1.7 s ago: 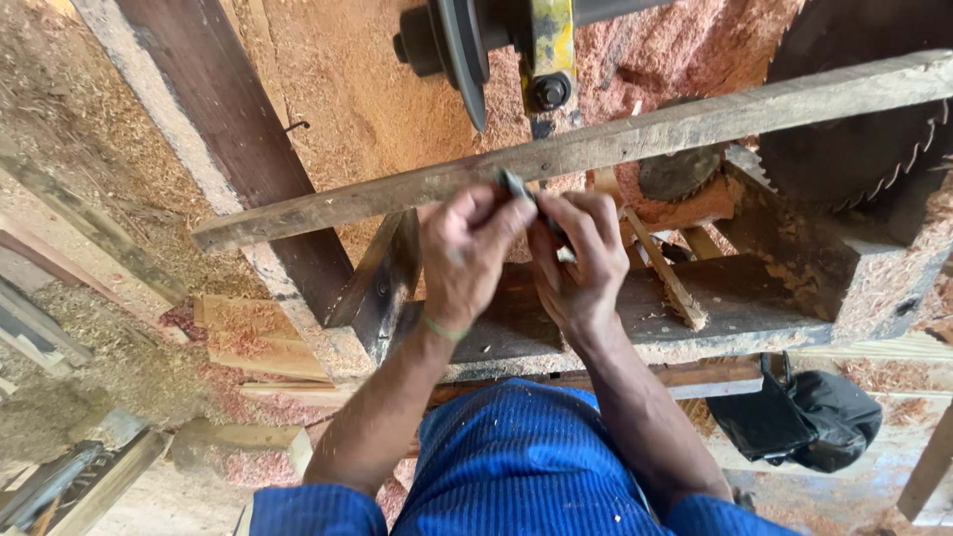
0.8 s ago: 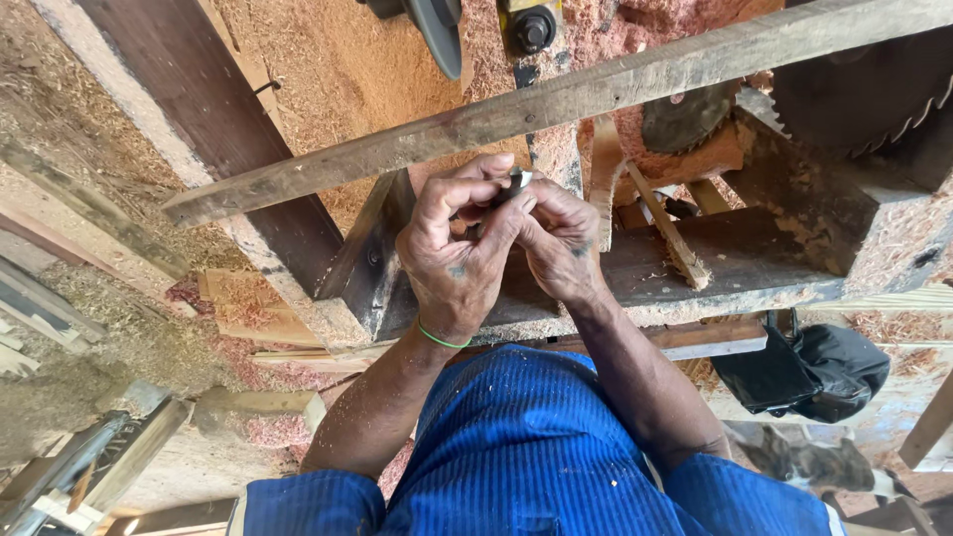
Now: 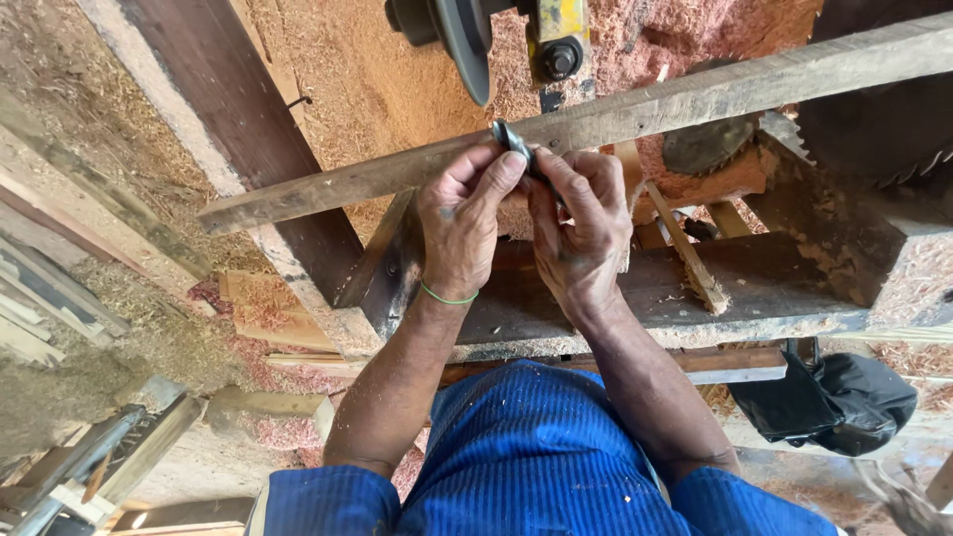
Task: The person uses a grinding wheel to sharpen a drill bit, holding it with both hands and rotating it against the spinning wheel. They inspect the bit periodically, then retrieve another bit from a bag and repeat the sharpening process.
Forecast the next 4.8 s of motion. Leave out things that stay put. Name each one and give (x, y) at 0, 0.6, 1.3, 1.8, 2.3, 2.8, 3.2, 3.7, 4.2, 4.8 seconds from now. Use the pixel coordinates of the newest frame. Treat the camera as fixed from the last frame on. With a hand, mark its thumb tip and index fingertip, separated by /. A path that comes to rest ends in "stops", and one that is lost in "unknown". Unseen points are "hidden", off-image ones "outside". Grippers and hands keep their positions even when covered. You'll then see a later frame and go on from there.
metal twist drill bit: (527, 159) (519, 136) (517, 132) (516, 131) (514, 133) (514, 134) (512, 132) (513, 131) (513, 131) (525, 156)
left hand: (513, 158)/(519, 146) (514, 140)/(516, 125) (514, 140)/(514, 123) (512, 138)/(514, 124) (509, 140)/(511, 126) (508, 142)/(511, 127) (507, 138)/(509, 125) (508, 136)/(510, 122) (507, 134)/(509, 121) (509, 154)/(517, 135)
right hand: (534, 178)/(542, 148) (530, 162)/(536, 132) (528, 158)/(535, 127) (524, 156)/(535, 127) (522, 158)/(532, 132) (522, 160)/(533, 132) (522, 161)/(531, 131) (521, 157)/(532, 128) (522, 155)/(529, 128) (522, 175)/(543, 144)

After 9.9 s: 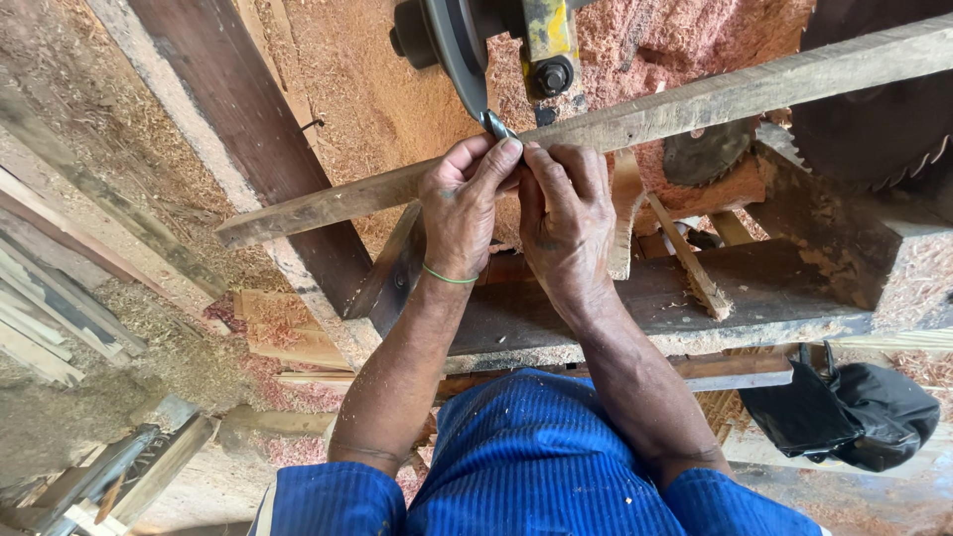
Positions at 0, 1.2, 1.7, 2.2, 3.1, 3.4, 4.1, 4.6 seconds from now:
metal twist drill bit: (515, 144) (560, 518) (546, 520) outside (458, 493) (516, 519) outside (589, 397)
left hand: (509, 147)/(512, 139) outside outside/(538, 529) outside/(384, 530) outside/(443, 527) outside/(514, 527) outside (594, 440)/(585, 405)
right hand: (524, 171)/(529, 148) (563, 530)/(550, 506) (573, 535)/(553, 506) outside (502, 462)/(491, 438) (528, 501)/(529, 496) outside (576, 414)/(582, 391)

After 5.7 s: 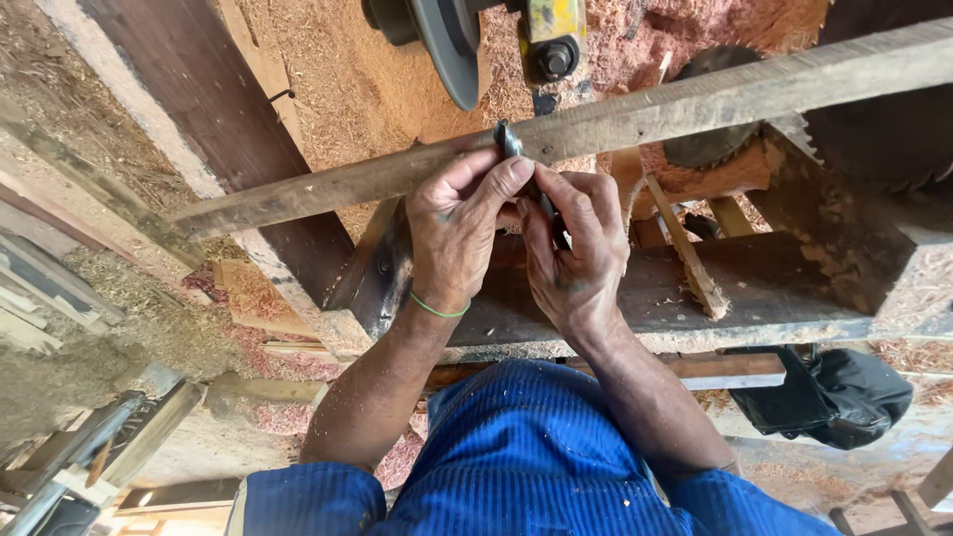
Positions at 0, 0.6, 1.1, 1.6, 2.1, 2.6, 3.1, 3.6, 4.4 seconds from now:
metal twist drill bit: (529, 179) (508, 166) (503, 158) (503, 155) (503, 152) (503, 151) (503, 150) (503, 151) (534, 213)
left hand: (521, 163)/(523, 151) (498, 150)/(501, 141) (497, 147)/(501, 142) (497, 148)/(501, 142) (496, 146)/(501, 140) (498, 145)/(503, 137) (498, 144)/(503, 138) (496, 146)/(499, 138) (550, 233)/(520, 208)
right hand: (528, 200)/(541, 165) (508, 191)/(519, 155) (508, 185)/(515, 152) (508, 186)/(515, 152) (509, 179)/(514, 149) (510, 180)/(516, 149) (509, 178)/(515, 147) (506, 178)/(512, 149) (532, 244)/(531, 212)

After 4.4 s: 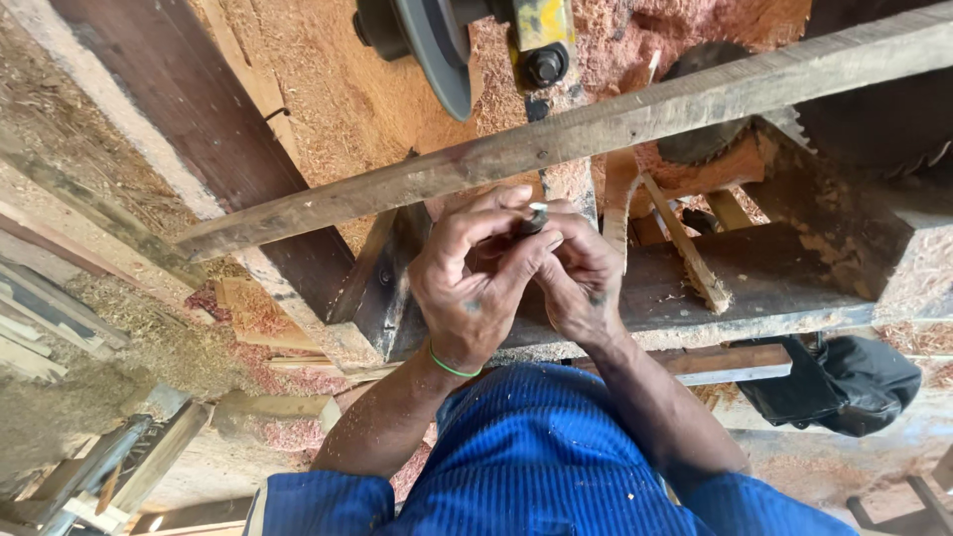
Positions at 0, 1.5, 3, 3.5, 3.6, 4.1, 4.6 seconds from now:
metal twist drill bit: (532, 222) (509, 182) (499, 155) stops
left hand: (549, 241)/(518, 218) (510, 172)/(502, 151) (496, 151)/(492, 136) stops
right hand: (531, 252)/(528, 220) (517, 211)/(521, 174) (511, 183)/(511, 143) stops

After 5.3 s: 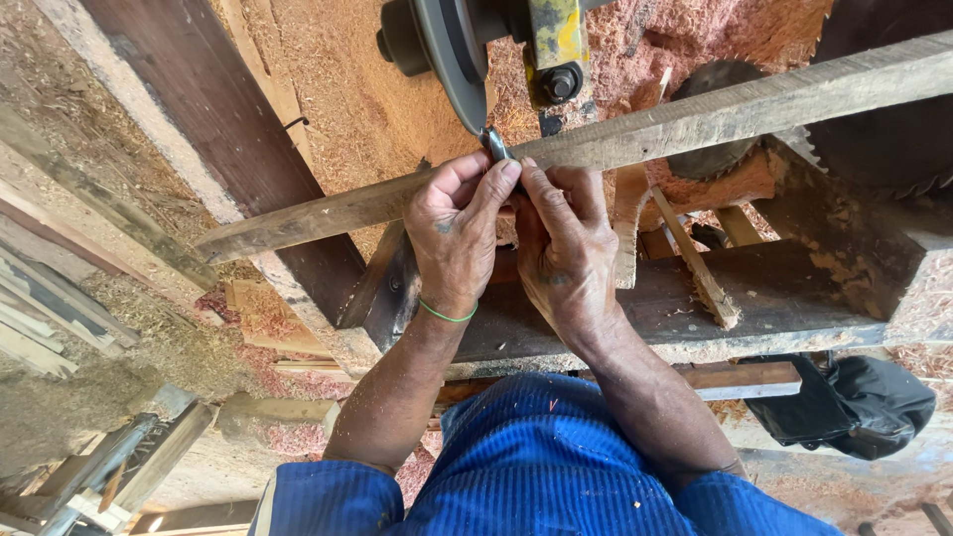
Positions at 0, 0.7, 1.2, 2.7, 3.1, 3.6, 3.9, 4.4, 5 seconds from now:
metal twist drill bit: (512, 170) (534, 226) (571, 450) outside outside outside outside outside outside
left hand: (508, 167)/(504, 154) (526, 213)/(516, 200) (592, 511)/(565, 472) outside outside outside outside outside outside
right hand: (522, 198)/(525, 161) (540, 238)/(543, 208) (580, 444)/(552, 409) outside/(537, 531) outside outside outside/(547, 521) (519, 516)/(528, 534) outside

